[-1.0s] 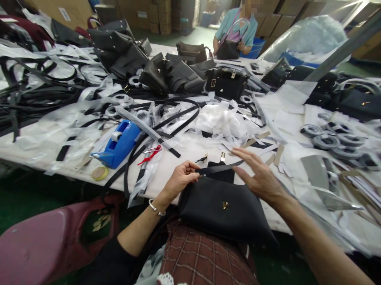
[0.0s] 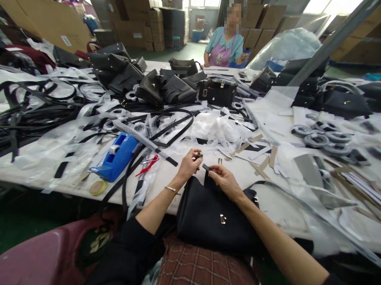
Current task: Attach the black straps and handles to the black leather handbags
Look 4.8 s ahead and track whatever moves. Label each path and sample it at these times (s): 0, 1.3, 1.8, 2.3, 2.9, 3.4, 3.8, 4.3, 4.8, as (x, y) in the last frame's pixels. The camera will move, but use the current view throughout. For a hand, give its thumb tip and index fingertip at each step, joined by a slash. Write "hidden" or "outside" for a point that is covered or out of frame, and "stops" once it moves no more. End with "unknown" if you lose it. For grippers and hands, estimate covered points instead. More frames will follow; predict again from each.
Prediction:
long black strap with plastic sleeve: (262, 183) (259, 199) (255, 199) (259, 200) (271, 198) (246, 169) (261, 178) (278, 189) (252, 178)
gold metal buckle: (198, 155) (198, 165) (204, 156) (213, 160) (216, 168) (229, 186) (228, 195) (223, 185) (222, 185)
left hand: (202, 158)/(201, 152) (194, 162)/(196, 155) (210, 161)/(209, 152) (216, 167)/(218, 156) (224, 173)/(220, 155) (231, 180)/(227, 190) (228, 196)/(226, 197) (221, 187)/(224, 187) (224, 188)/(224, 185)
right hand: (208, 172)/(208, 169) (206, 169)/(205, 169) (208, 158)/(208, 157) (211, 160)/(212, 161) (220, 155)/(214, 152) (270, 138)/(254, 134) (310, 149)/(300, 142) (375, 187)/(374, 179) (238, 184)/(232, 181)

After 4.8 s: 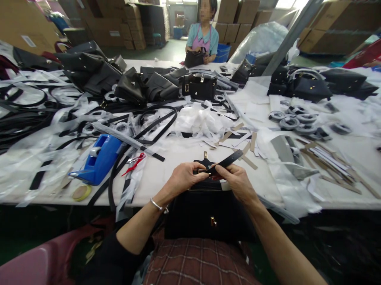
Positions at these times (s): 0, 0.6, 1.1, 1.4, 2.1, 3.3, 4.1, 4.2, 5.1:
long black strap with plastic sleeve: (229, 160) (224, 165) (226, 166) (240, 165) (243, 185) (157, 154) (216, 170) (216, 171) (207, 175)
left hand: (206, 173)/(207, 171) (200, 170)/(198, 175) (203, 172)/(201, 177) (205, 172)/(201, 177) (200, 168)/(198, 171) unknown
right hand: (216, 167)/(213, 166) (230, 161)/(228, 165) (223, 166)/(221, 164) (219, 168)/(219, 166) (207, 173)/(204, 168) (161, 165)/(156, 154) (213, 166)/(229, 173) (211, 167)/(227, 173) (199, 178)/(198, 174)

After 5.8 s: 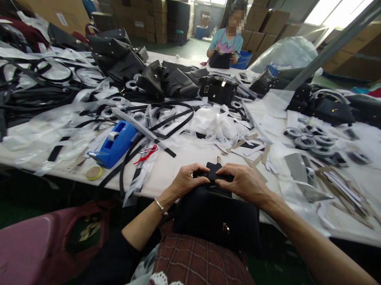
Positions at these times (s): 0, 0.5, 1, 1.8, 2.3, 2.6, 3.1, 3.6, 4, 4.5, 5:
long black strap with plastic sleeve: (222, 178) (222, 182) (230, 187) (230, 191) (220, 182) (219, 180) (219, 180) (218, 180) (218, 180) (212, 180) (217, 181)
left hand: (208, 180)/(209, 171) (215, 183)/(216, 175) (216, 183)/(213, 172) (215, 183)/(214, 174) (213, 182)/(214, 174) (209, 180)/(212, 173) (211, 181)/(211, 174) (212, 180)/(212, 174) (213, 181)/(212, 175) (213, 184)/(211, 177) (207, 181)/(206, 173)
right hand: (219, 179)/(216, 177) (220, 176)/(222, 179) (219, 177)/(221, 178) (216, 180)/(218, 180) (218, 185)/(217, 181) (216, 184)/(214, 180) (216, 179)/(215, 182) (214, 180)/(215, 182) (213, 178)/(215, 181) (212, 177)/(215, 177) (220, 180)/(223, 185)

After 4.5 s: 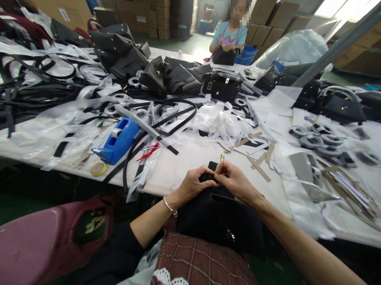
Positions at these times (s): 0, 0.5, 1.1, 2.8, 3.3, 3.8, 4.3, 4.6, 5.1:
black leather handbag: (223, 226) (223, 226) (223, 226) (223, 226) (223, 226) (226, 221) (225, 216) (223, 215) (216, 214)
long black strap with plastic sleeve: (214, 178) (220, 179) (213, 180) (192, 179) (188, 178) (212, 170) (228, 163) (226, 163) (232, 170)
gold metal buckle: hidden (214, 179) (216, 181) hidden hidden (223, 172) hidden hidden hidden
left hand: (215, 183)/(214, 175) (209, 179)/(208, 171) (211, 180)/(210, 174) (183, 178)/(174, 186) (156, 173)/(147, 182) (187, 167)/(189, 162) (212, 170)/(209, 174) (215, 166)/(218, 172) (218, 180)/(220, 177)
right hand: (214, 175)/(217, 176) (222, 179)/(226, 183) (215, 182)/(220, 187) (201, 184)/(203, 183) (212, 186)/(213, 181) (221, 156)/(211, 166) (226, 151)/(222, 154) (226, 152)/(221, 157) (231, 158)/(231, 158)

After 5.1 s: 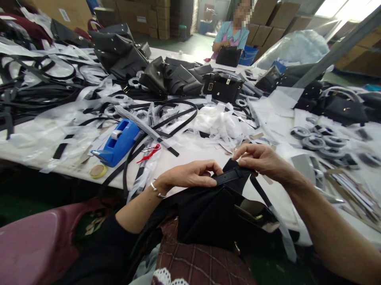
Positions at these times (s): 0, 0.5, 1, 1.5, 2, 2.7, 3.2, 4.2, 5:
black leather handbag: (219, 220) (215, 230) (223, 228) (225, 226) (223, 224) (222, 226) (221, 226) (224, 218) (221, 207)
long black strap with plastic sleeve: (235, 173) (228, 187) (222, 195) (267, 183) (265, 185) (270, 197) (270, 196) (257, 203) (281, 203)
left hand: (222, 184)/(223, 181) (214, 201)/(226, 181) (211, 204)/(212, 199) (213, 198)/(214, 199) (213, 195)/(215, 193) (214, 199)/(214, 197) (212, 200)/(215, 198) (223, 184)/(224, 172) (232, 174)/(227, 171)
right hand: (235, 161)/(234, 161) (233, 183)/(232, 185) (222, 199)/(230, 202) (223, 201)/(229, 208) (221, 198)/(225, 203) (219, 201)/(224, 205) (220, 201)/(224, 205) (230, 161)/(228, 170) (327, 215)/(329, 222)

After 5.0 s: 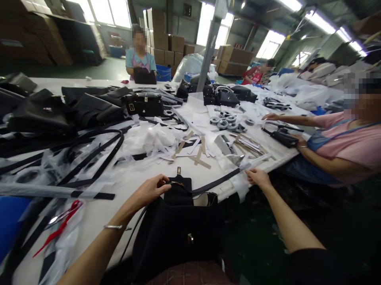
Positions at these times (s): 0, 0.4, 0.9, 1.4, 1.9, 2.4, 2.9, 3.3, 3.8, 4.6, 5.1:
long black strap with plastic sleeve: (217, 182) (219, 183) (219, 167) (190, 152) (169, 122) (157, 123) (150, 129) (148, 147) (145, 154) (142, 165) (136, 174)
gold metal buckle: (177, 184) (180, 184) (161, 178) (127, 191) hidden hidden hidden hidden hidden (135, 176) (130, 180)
left hand: (170, 186)/(169, 184) (176, 183)/(174, 183) (149, 175)/(160, 183) (127, 198)/(130, 197) (156, 160)/(161, 139) (153, 139)/(160, 151) (145, 143)/(151, 157) (143, 159)/(147, 171) (138, 167)/(144, 177) (131, 173)/(139, 176) (129, 180)/(132, 184)
right hand: (244, 170)/(247, 174) (238, 164)/(241, 171) (250, 143)/(246, 145) (231, 126)/(223, 124) (199, 57)/(181, 61) (160, 105)/(155, 109) (155, 117)/(150, 122) (155, 123)/(153, 132) (151, 143)/(159, 158) (142, 160)/(142, 168) (135, 170)/(137, 177)

